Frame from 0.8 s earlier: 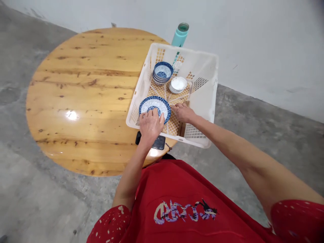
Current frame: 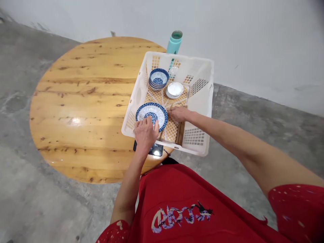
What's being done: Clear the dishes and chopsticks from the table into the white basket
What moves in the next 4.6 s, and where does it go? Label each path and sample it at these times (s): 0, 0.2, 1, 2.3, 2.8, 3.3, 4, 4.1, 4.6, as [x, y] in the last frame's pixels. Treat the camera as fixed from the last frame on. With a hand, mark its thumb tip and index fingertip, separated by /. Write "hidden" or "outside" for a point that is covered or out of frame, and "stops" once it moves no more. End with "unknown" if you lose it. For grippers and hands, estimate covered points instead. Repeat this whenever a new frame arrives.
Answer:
left hand: [156, 121]/[152, 120] [156, 122]/[153, 120] [156, 121]/[152, 120] [157, 122]/[153, 120] [157, 122]/[153, 120] [157, 122]/[153, 120] [138, 125]/[144, 119] [124, 131]/[129, 124] [128, 161]/[131, 160]
right hand: [171, 117]/[168, 116] [181, 114]/[177, 115] [170, 128]/[168, 130] [173, 129]/[174, 131] [174, 129]/[174, 131] [175, 127]/[173, 127] [190, 156]/[185, 157] [180, 166]/[175, 168] [160, 163]/[159, 150]

